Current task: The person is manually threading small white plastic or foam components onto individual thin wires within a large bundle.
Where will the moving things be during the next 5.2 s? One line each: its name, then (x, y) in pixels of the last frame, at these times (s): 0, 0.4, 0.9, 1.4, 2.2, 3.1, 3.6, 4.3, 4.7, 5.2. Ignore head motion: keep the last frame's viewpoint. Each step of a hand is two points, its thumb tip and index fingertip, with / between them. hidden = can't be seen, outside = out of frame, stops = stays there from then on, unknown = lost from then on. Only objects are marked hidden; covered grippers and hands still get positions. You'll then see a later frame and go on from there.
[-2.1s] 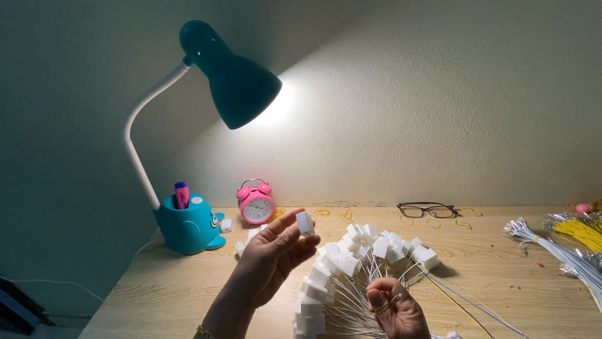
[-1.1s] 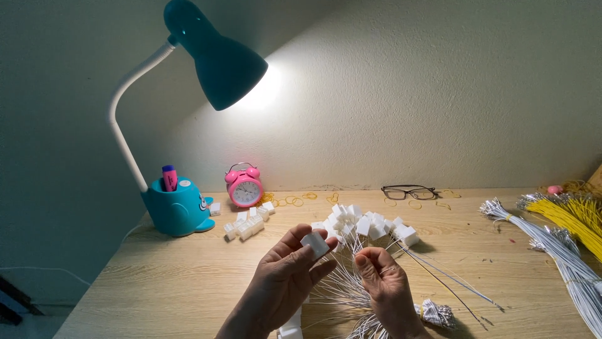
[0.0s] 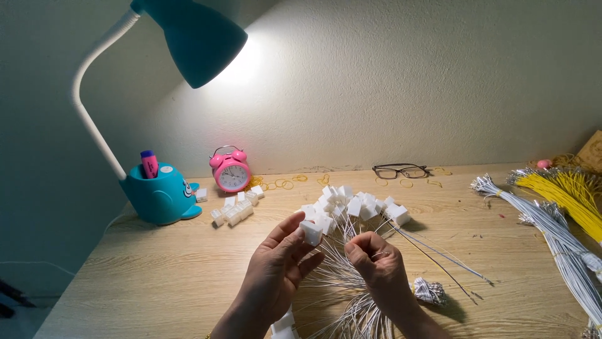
small white plastic connector: (310, 233) (312, 235) (310, 237) (313, 240) (322, 247) (321, 244) (319, 244) (319, 243) (313, 239) (317, 243)
left hand: (301, 233)/(303, 215) (301, 235)/(305, 219) (302, 235)/(305, 220) (307, 239)/(309, 223) (317, 247)/(318, 231) (315, 247)/(317, 230) (314, 244)/(315, 227) (314, 243)/(313, 226) (308, 240)/(308, 222) (312, 242)/(313, 226)
right hand: (347, 249)/(350, 257) (345, 248)/(348, 254) (348, 250)/(351, 259) (344, 253)/(351, 264) (342, 249)/(344, 261) (339, 252)/(338, 259) (340, 252)/(344, 264) (337, 253)/(337, 253) (340, 250)/(341, 257) (341, 253)/(342, 259)

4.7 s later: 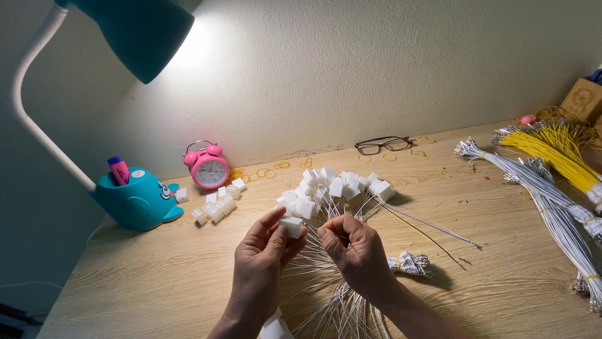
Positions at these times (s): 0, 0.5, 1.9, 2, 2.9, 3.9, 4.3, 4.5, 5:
small white plastic connector: (292, 227) (296, 230) (297, 228) (297, 228) (304, 232) hidden hidden hidden hidden
left hand: (285, 228)/(285, 210) (290, 231)/(291, 214) (288, 229)/(291, 214) (288, 228)/(291, 214) (296, 233)/(298, 219) (312, 237)/(302, 213) (308, 231)/(303, 234) (304, 230)/(300, 225) (241, 188)/(230, 189)
right hand: (319, 234)/(322, 242) (321, 237)/(322, 243) (323, 237)/(328, 243) (322, 237)/(328, 243) (319, 236)/(319, 242) (323, 228)/(313, 233) (319, 246)/(313, 236) (327, 240)/(323, 235) (327, 246)/(324, 240)

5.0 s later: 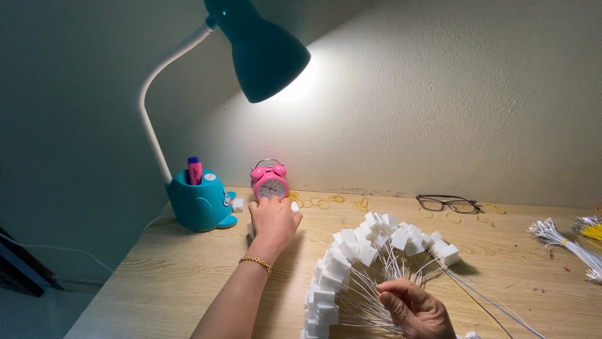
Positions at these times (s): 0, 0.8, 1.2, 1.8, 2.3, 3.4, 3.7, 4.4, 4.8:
small white plastic connector: (301, 224) (338, 253) (353, 275) (352, 275) (353, 280) (352, 275) (350, 274) (356, 277) (359, 280)
thin white wire: (377, 286) (386, 281) (390, 282) (386, 285) (384, 284) (381, 300) stops
left hand: (298, 212)/(286, 211) (324, 252)/(339, 235) (349, 287)/(352, 250) (351, 285)/(352, 254) (350, 294)/(351, 265) (342, 276)/(346, 254) (343, 277)/(347, 254) (352, 283)/(352, 259) (358, 288)/(356, 261)
right hand: (383, 299)/(379, 291) (390, 291)/(386, 286) (393, 295)/(387, 288) (391, 294)/(385, 292) (391, 291)/(387, 294) (385, 306)/(390, 319) stops

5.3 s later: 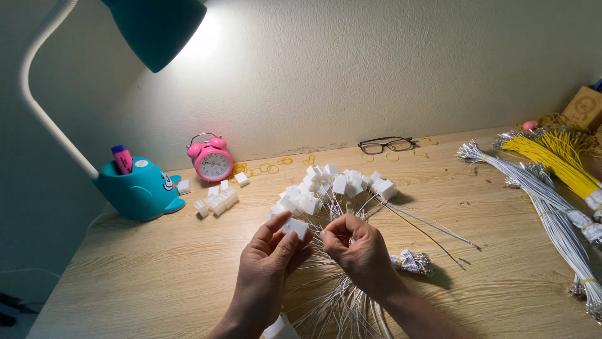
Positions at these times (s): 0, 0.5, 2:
right hand: (324, 238)/(325, 242) (322, 238)/(324, 247) (462, 279)/(459, 260)

